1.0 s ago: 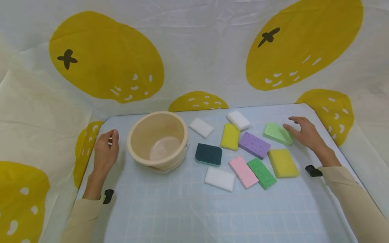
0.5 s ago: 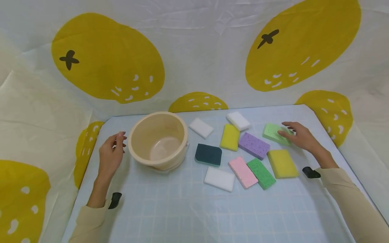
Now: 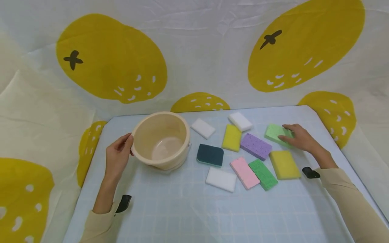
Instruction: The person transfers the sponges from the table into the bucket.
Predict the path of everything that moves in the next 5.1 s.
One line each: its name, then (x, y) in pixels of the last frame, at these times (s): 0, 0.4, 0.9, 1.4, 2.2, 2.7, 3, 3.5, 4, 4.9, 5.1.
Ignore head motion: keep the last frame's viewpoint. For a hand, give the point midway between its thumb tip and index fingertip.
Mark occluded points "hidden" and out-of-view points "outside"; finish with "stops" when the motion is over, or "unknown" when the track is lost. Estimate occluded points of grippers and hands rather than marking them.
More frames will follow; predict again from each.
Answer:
light green sponge: (280, 134) (281, 135) (281, 137) (281, 132) (266, 122) (249, 118) (238, 116) (218, 113) (193, 114) (164, 131) (162, 136)
right hand: (283, 132) (284, 131) (286, 133) (286, 128) (274, 117) (257, 114) (246, 112) (225, 109) (199, 110) (169, 126) (165, 131)

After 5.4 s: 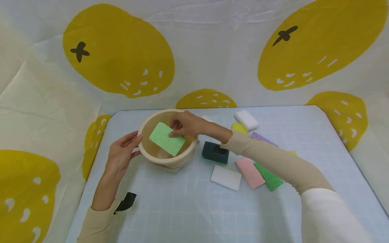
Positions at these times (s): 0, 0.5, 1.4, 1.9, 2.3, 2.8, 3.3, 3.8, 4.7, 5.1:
light green sponge: (167, 138) (167, 146) (170, 149) stops
right hand: (169, 133) (167, 142) (170, 145) (168, 136) (173, 131) (186, 126) (202, 127) (211, 135) (215, 147) (214, 150)

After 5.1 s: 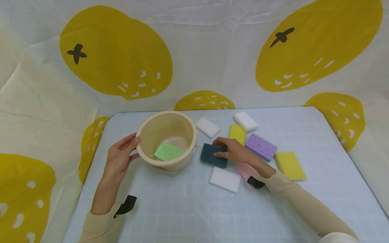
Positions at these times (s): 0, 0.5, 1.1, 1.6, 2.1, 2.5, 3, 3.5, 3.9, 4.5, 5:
dark teal scouring sponge: (214, 156) (218, 152) (218, 141) (214, 130) (203, 121) (188, 118) (174, 122) (169, 129) (169, 132) (171, 138) (174, 139)
right hand: (213, 151) (220, 147) (222, 137) (220, 125) (209, 114) (194, 112) (177, 116) (171, 123) (168, 128) (167, 133) (170, 131)

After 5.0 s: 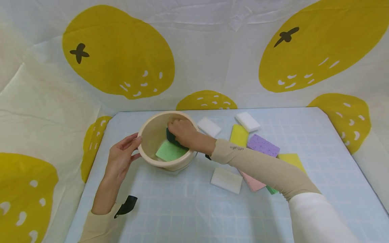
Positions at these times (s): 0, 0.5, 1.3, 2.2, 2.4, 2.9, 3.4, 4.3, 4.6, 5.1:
right hand: (172, 131) (174, 138) (175, 132) (198, 113) (202, 113) (207, 115) (211, 116) (209, 124) (209, 123) (212, 124)

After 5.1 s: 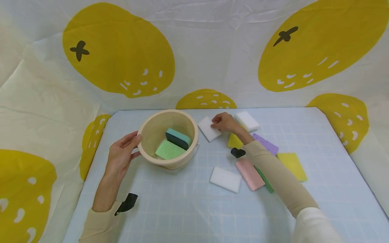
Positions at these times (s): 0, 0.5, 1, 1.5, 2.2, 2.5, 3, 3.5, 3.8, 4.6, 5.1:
white sponge: (210, 129) (213, 126) (212, 121) (210, 117) (195, 113) (185, 118) (172, 131) (167, 144) (167, 148) (170, 151) (171, 153)
right hand: (212, 124) (215, 121) (216, 117) (213, 112) (200, 107) (189, 111) (173, 125) (167, 138) (166, 143) (165, 147) (166, 144)

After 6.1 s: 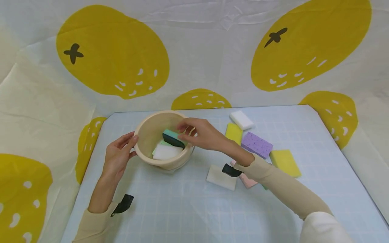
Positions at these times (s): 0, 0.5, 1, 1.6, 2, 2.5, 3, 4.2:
white sponge: (222, 178) (222, 178) (222, 178) (222, 178) (222, 178) (221, 179) (220, 180) (208, 159)
right hand: (177, 135) (191, 140) (204, 149) (211, 164) (215, 172) (214, 175) (216, 173) (208, 149)

